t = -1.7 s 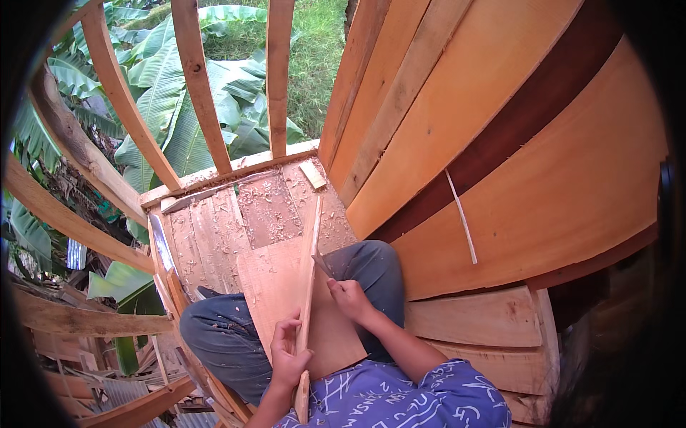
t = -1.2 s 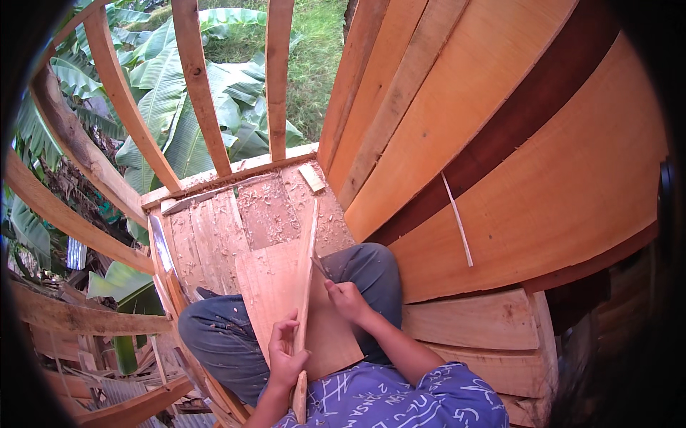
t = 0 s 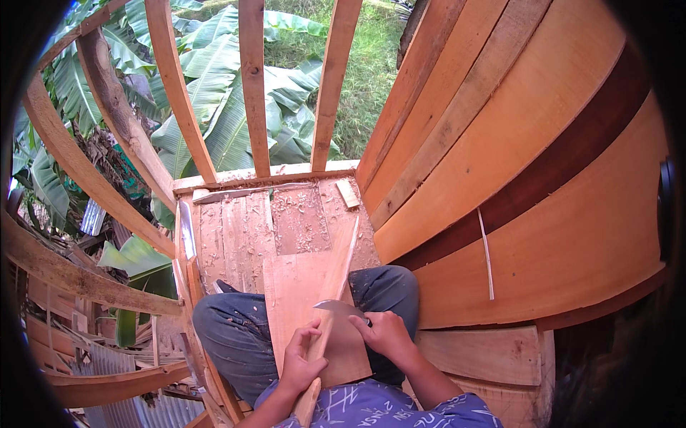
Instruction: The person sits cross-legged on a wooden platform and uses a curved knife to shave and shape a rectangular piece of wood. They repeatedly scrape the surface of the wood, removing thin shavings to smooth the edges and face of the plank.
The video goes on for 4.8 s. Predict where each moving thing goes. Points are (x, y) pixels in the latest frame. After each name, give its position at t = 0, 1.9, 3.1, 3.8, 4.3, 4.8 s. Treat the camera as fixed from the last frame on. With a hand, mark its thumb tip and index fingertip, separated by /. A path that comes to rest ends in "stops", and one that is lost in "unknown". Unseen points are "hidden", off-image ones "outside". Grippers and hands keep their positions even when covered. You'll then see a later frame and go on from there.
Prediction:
curved knife: (345, 310) (338, 329) (345, 331) stops
left hand: (325, 361)/(319, 335) (327, 373)/(323, 348) stops
right hand: (349, 320)/(363, 324) (344, 336)/(368, 339) (347, 337)/(362, 335) (359, 330)/(378, 334) stops

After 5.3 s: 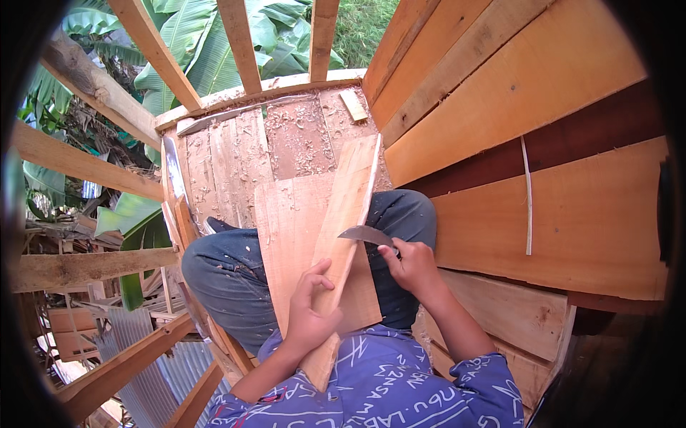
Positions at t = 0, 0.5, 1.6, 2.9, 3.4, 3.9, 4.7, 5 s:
curved knife: (372, 235) (348, 248) (331, 228) (340, 137) (340, 146) (371, 147) (357, 202) (349, 219)
narrow wooden plank: (338, 246) (327, 252) (296, 243) (282, 221) (292, 238) (304, 226) (310, 233) (312, 236)
left hand: (334, 308)/(328, 290) (327, 307)/(320, 292) (315, 299)/(310, 288) (281, 292)/(268, 271) (301, 303)/(291, 264) (323, 286)/(311, 256) (327, 296)/(316, 268) (332, 294)/(320, 266)
right hand: (379, 247)/(392, 249) (353, 260)/(359, 268) (336, 241)/(364, 241) (336, 149)/(337, 157) (336, 158)/(341, 171) (359, 152)/(354, 171) (371, 214)/(380, 216) (366, 217)/(375, 223)

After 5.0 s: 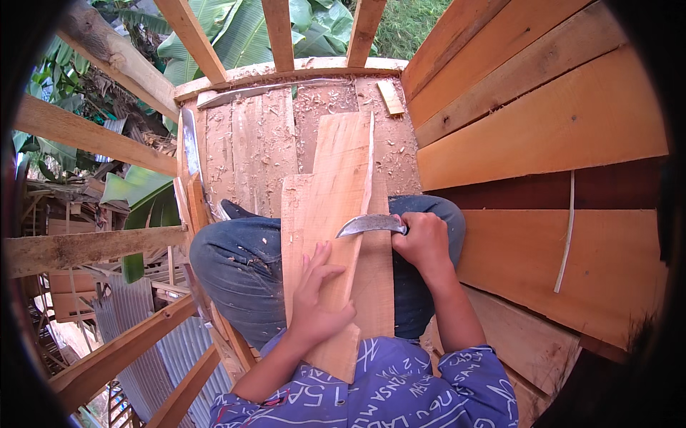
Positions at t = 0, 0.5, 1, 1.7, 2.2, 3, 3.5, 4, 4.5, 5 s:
curved knife: (375, 223) (365, 237) (412, 175) (416, 183) (374, 219) (366, 232) (406, 192) (369, 213) (395, 144) (384, 146)
narrow wooden plank: (337, 238) (333, 235) (335, 241) (337, 245) (331, 242) (331, 246) (334, 239) (328, 229) (313, 220) (313, 240)
wide wooden board: (364, 257) (364, 257) (364, 257) (364, 257) (364, 257) (364, 257) (364, 257) (364, 257) (340, 253) (342, 255)
left hand: (349, 301)/(341, 272) (336, 310)/(327, 279) (341, 309)/(333, 281) (344, 309)/(334, 284) (335, 307)/(326, 278) (341, 304)/(330, 281) (342, 306)/(332, 285) (338, 292)/(325, 273) (316, 288)/(300, 262) (320, 302)/(304, 280)
right hand: (394, 223)/(402, 230) (365, 250)/(397, 247) (416, 188)/(434, 215) (414, 194)/(436, 217) (373, 229)/(390, 242) (371, 247)/(395, 251) (414, 206)/(432, 221) (372, 224)/(384, 235) (381, 154)/(376, 163) (368, 168)/(370, 169)

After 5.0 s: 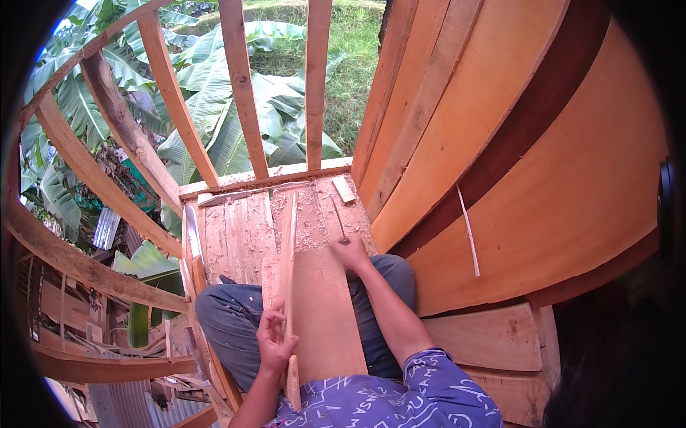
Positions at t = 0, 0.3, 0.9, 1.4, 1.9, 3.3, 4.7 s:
curved knife: (340, 225) (330, 215) (335, 217) (332, 257) (329, 267) (329, 274) (316, 290)
narrow wooden plank: (286, 289) (283, 286) (285, 285) (294, 284) stops
left hand: (297, 337)/(282, 319) (301, 340)/(287, 323) (304, 331)/(290, 317) (309, 332)/(301, 317) (316, 328)/(307, 317) (316, 337)/(302, 325) (309, 336)/(296, 324)
right hand: (329, 243)/(332, 245) (325, 239)/(330, 242) (331, 236)/(334, 240) (332, 272)/(331, 293) (337, 275)/(362, 282) (335, 281)/(357, 285) (322, 292)/(340, 289)

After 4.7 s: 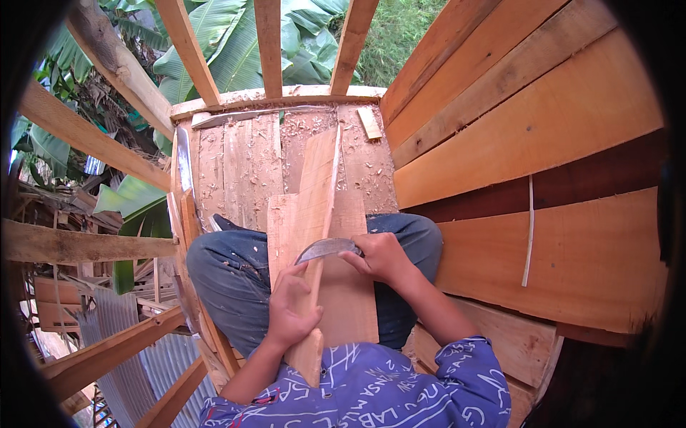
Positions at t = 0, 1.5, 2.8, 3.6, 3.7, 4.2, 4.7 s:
curved knife: (331, 247) (314, 259) (316, 231) (339, 192) (327, 214) (319, 241) (323, 255)
left hand: (319, 305)/(305, 291) (317, 310)/(299, 291) (315, 309)/(294, 285) (313, 310)/(296, 289) (314, 310)/(297, 290) (311, 309)/(292, 282) (319, 309)/(302, 286)
right hand: (339, 253)/(358, 248) (328, 255)/(345, 260) (322, 241)/(332, 243) (334, 224)/(346, 233) (331, 231)/(343, 238) (325, 250)/(337, 252) (331, 263)/(345, 263)

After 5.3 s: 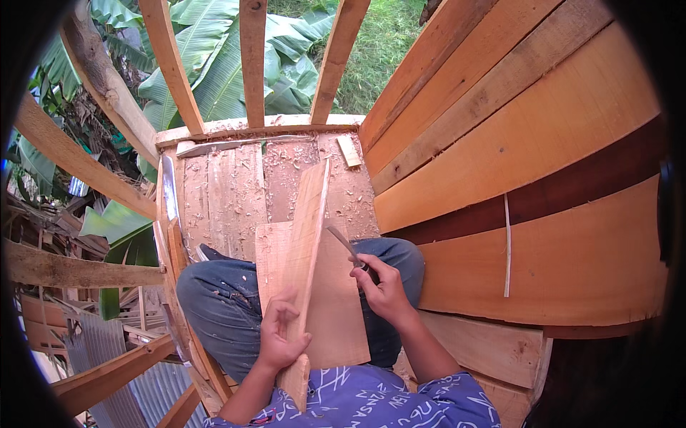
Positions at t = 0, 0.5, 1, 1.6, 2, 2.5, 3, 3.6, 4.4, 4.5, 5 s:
curved knife: (347, 246) (359, 220) (366, 223) (311, 267) (321, 245) (319, 265) (321, 261) (301, 294) (296, 299) (314, 255) (310, 253)
narrow wooden plank: (301, 273) (311, 263) (297, 262) (295, 277) (301, 281) (308, 286) (310, 285) (307, 287) stops
left hand: (311, 334)/(295, 314) (305, 315)/(295, 288) (272, 308)/(273, 268) (281, 331)/(272, 298) (286, 343)/(276, 312) (295, 346)/(284, 317) (295, 344)/(284, 318) (293, 344)/(285, 317) stops
right hand: (355, 268)/(355, 264) (355, 251)/(353, 258) (370, 252)/(354, 254) (329, 282)/(331, 274) (332, 271)/(338, 264) (332, 285)/(338, 279) (332, 285)/(337, 280) (330, 282)/(336, 279) (323, 285)/(330, 280) (328, 277)/(335, 273) (326, 275)/(332, 273)

